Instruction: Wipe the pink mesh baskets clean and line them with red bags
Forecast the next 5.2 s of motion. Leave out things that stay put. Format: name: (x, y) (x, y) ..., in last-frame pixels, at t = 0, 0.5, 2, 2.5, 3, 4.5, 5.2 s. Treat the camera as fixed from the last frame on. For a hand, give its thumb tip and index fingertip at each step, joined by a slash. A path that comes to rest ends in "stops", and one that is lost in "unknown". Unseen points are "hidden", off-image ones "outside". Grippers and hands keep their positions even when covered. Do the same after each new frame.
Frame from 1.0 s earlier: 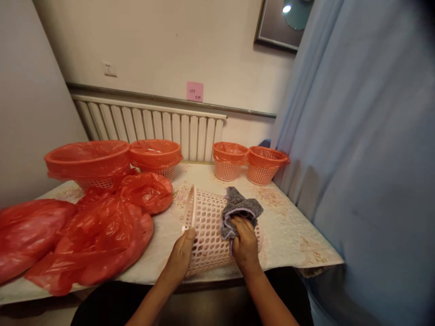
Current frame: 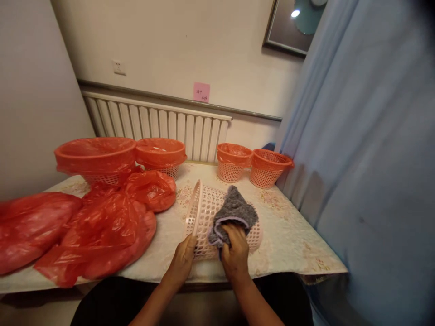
pale pink mesh basket: (220, 221) (227, 223) (223, 224) (220, 222) (224, 222) (226, 229) (221, 225)
grey cleaning cloth: (233, 215) (220, 210) (220, 223) (260, 225) (210, 221) (218, 229) (264, 226)
left hand: (196, 235)/(207, 235) (201, 231)/(210, 235) (192, 244)/(202, 240) (194, 236)/(205, 234) (195, 235)/(203, 229) (196, 240)/(207, 238) (197, 249)/(204, 253)
right hand: (229, 241)/(221, 226) (222, 241)/(209, 225) (220, 253)/(209, 234) (254, 244)/(249, 228) (210, 252)/(195, 236) (219, 262)/(203, 244) (259, 244)/(254, 231)

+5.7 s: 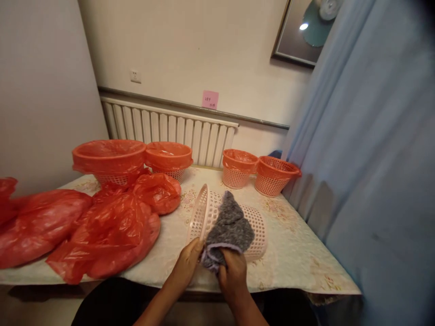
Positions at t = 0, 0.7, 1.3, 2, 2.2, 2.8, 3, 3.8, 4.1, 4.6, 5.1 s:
pale pink mesh basket: (224, 225) (222, 222) (217, 232) (230, 239) (227, 237) (225, 236) (225, 235) (216, 236) stops
grey cleaning cloth: (228, 230) (255, 231) (247, 215) (248, 199) (237, 199) (267, 226) (268, 229) (260, 244) (260, 246) stops
left hand: (203, 242)/(210, 242) (220, 248)/(225, 253) (226, 242)/(229, 236) (224, 215)/(222, 214) (219, 216)/(220, 215) (208, 223)/(208, 227) (205, 224)/(206, 229) (186, 231)/(187, 238) (187, 231)/(188, 237) stops
right hand: (226, 263)/(216, 245) (251, 243)/(248, 232) (243, 239)/(238, 214) (240, 216)/(234, 209) (232, 213)/(228, 212) (264, 235)/(266, 231) (263, 238)/(266, 233) (253, 246)/(253, 246) (252, 247)/(252, 248) (252, 248)/(249, 252) (251, 248)/(248, 253)

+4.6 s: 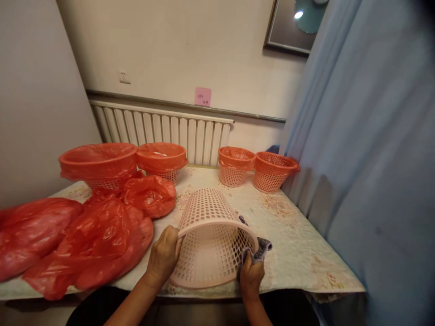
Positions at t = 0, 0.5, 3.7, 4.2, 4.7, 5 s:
pale pink mesh basket: (211, 239) (212, 238) (221, 237) (221, 237) (214, 232) (213, 245)
grey cleaning cloth: (258, 248) (258, 249) (248, 261) (248, 261) (266, 232) (244, 201)
right hand: (249, 249)/(247, 253) (248, 250)/(246, 254) (251, 253)/(253, 263) (252, 253)/(253, 262) (259, 235)/(259, 232) (243, 217)/(245, 219)

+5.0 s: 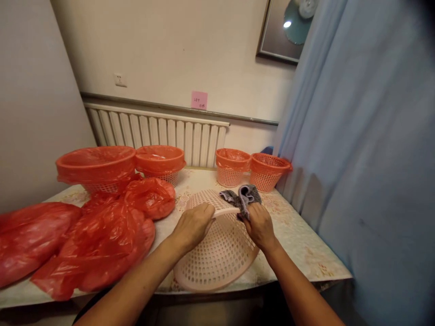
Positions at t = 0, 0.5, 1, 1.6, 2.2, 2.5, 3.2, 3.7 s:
pale pink mesh basket: (215, 240) (207, 237) (204, 239) (209, 236) (208, 235) (208, 236) (204, 237) (211, 239)
grey cleaning cloth: (243, 198) (240, 207) (245, 248) (231, 201) (240, 208) (251, 224) (249, 227) (242, 204)
left hand: (211, 218)/(211, 220) (191, 230)/(190, 236) (177, 239)/(178, 244) (182, 237)/(181, 242) (176, 243)/(175, 251) (173, 245)/(171, 252) (169, 255)/(167, 259) (177, 257)/(175, 265)
right hand: (243, 214)/(244, 215) (239, 222)/(241, 222) (242, 244)/(242, 240) (229, 216)/(232, 217) (239, 224)/(239, 220) (246, 234)/(247, 226) (244, 234)/(244, 226) (239, 220)/(241, 220)

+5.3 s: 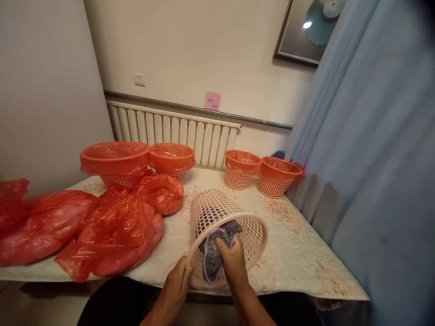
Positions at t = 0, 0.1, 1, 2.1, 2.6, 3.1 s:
grey cleaning cloth: (220, 246) (212, 255) (228, 247) (211, 259) (226, 247) (218, 252)
left hand: (192, 263)/(195, 267) (193, 264)/(196, 267) (196, 268)/(195, 276) (198, 275)/(201, 266) stops
right hand: (218, 240)/(220, 232) (210, 247)/(210, 241) (229, 261)/(221, 258) (205, 244)/(205, 241) (228, 257)/(222, 257) (220, 270)/(211, 264)

